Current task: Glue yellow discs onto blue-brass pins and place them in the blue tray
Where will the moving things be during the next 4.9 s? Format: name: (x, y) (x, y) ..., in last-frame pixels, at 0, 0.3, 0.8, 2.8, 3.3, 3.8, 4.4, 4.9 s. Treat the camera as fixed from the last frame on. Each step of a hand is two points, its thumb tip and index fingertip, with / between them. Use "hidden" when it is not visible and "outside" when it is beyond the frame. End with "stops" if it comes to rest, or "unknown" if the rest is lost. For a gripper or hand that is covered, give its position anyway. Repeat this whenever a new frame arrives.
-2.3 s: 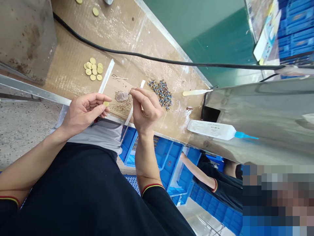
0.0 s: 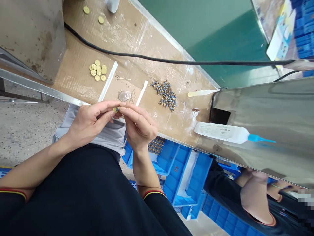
yellow disc: (115, 109) (115, 110) (115, 112) (156, 150) (148, 151) hidden hidden hidden
right hand: (125, 114)/(119, 110) (124, 117)/(117, 112) (123, 118)/(116, 113) (156, 148)/(155, 147) (148, 146)/(150, 147) (158, 147)/(157, 152) (175, 114)/(173, 116) (161, 93)/(155, 92)

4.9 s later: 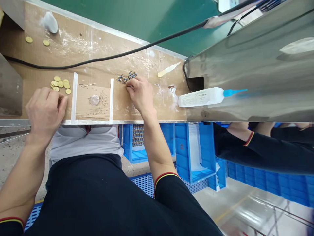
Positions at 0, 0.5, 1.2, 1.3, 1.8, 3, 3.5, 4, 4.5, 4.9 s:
yellow disc: hidden (71, 111) (74, 110) (74, 110) (74, 111) (73, 111) (73, 111) (73, 112) (78, 116) (77, 118)
blue-brass pin: hidden hidden (100, 99) (97, 100) (95, 101) (97, 97) (96, 98) (97, 98) (86, 113) (81, 117)
left hand: (68, 99)/(63, 101) (75, 111)/(75, 106) (81, 112)/(81, 104) (81, 112)/(81, 104) (80, 113)/(82, 105) (80, 113)/(82, 105) (80, 113)/(81, 105) (80, 113)/(82, 105) (85, 117)/(87, 108) (85, 119)/(88, 108)
right hand: (130, 88)/(125, 89) (130, 89)/(125, 90) (104, 99)/(100, 98) (102, 99)/(98, 99) (100, 99)/(94, 101) (102, 96)/(97, 96) (102, 99)/(95, 98) (102, 96)/(97, 96) (95, 115)/(85, 109) (91, 118)/(80, 115)

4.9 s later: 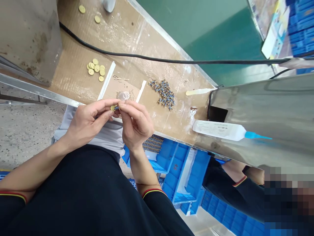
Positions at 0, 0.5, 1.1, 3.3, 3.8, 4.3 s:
yellow disc: (113, 108) (114, 109) (114, 111) (150, 151) hidden hidden
yellow disc: (101, 79) (101, 79) (101, 79) hidden hidden (95, 78)
right hand: (123, 112)/(120, 106) (122, 113)/(118, 109) (122, 117)/(118, 112) (150, 146)/(153, 146) (166, 144)/(164, 147) (169, 102)/(161, 96)

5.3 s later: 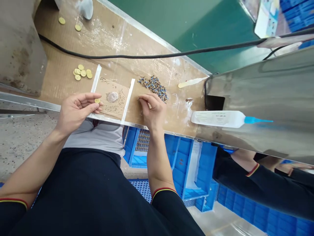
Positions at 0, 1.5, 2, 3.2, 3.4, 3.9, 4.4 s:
yellow disc: (98, 100) (94, 101) (95, 100) (100, 108) (98, 109) (101, 110) (106, 116)
blue-brass pin: (139, 98) (115, 96) (116, 94) (100, 107) (100, 110) (102, 113) (109, 122)
left hand: (102, 105)/(101, 96) (101, 103)/(100, 99) (100, 104)/(101, 97) (100, 112)/(105, 102) (100, 112)/(105, 103) (100, 113)/(106, 105) (103, 119)/(113, 102)
right hand: (142, 98)/(138, 98) (121, 94)/(114, 96) (123, 94)/(114, 94) (108, 111)/(100, 107) (108, 114)/(97, 109) (107, 119)/(101, 114) (111, 117)/(109, 114)

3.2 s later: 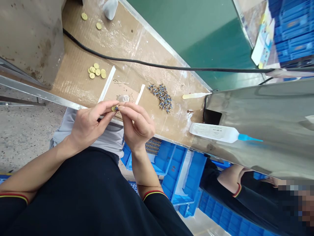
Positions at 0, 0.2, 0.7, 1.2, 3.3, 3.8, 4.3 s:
yellow disc: (113, 108) (114, 109) (116, 111) (122, 118) (154, 152) hidden hidden
blue-brass pin: (117, 108) (116, 110) (117, 114) (124, 125) hidden hidden hidden
yellow disc: (92, 75) (92, 75) (92, 75) (92, 75) hidden hidden (87, 79)
left hand: (113, 113)/(120, 103) (113, 112)/(121, 104) (114, 114)/(122, 107) (118, 120)/(133, 105) unknown
right hand: (123, 113)/(118, 109) (122, 115)/(116, 110) (120, 120)/(120, 116) (125, 119)/(126, 116) (157, 147)/(157, 149) (171, 111)/(169, 109) (168, 110)/(163, 107)

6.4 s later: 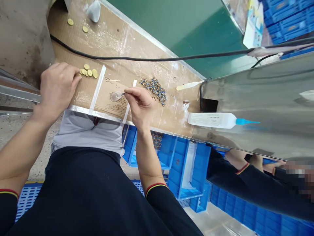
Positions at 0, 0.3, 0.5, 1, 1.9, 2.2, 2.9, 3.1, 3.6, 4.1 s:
yellow disc: hidden hidden hidden (88, 91) (94, 94) (100, 98) (106, 104) (106, 105) (106, 105) (110, 108)
blue-brass pin: (123, 94) (121, 95) (120, 95) (120, 95) (120, 93) (122, 94) (109, 103) (109, 104) (108, 106) (110, 111)
left hand: (83, 76)/(81, 75) (81, 75)/(81, 80) (79, 74)/(79, 80) (90, 92)/(91, 87) (99, 98)/(99, 90) (105, 102)/(105, 93) (109, 106)/(111, 98) (108, 106)/(110, 99) (106, 107)/(112, 100) (108, 109)/(114, 103)
right hand: (127, 93)/(123, 93) (125, 94)/(119, 95) (125, 94)/(118, 95) (125, 94)/(120, 95) (127, 92)/(120, 92) (127, 96)/(123, 93) (115, 107)/(110, 102) (115, 107)/(110, 103) (113, 111)/(107, 105) (114, 117)/(111, 110)

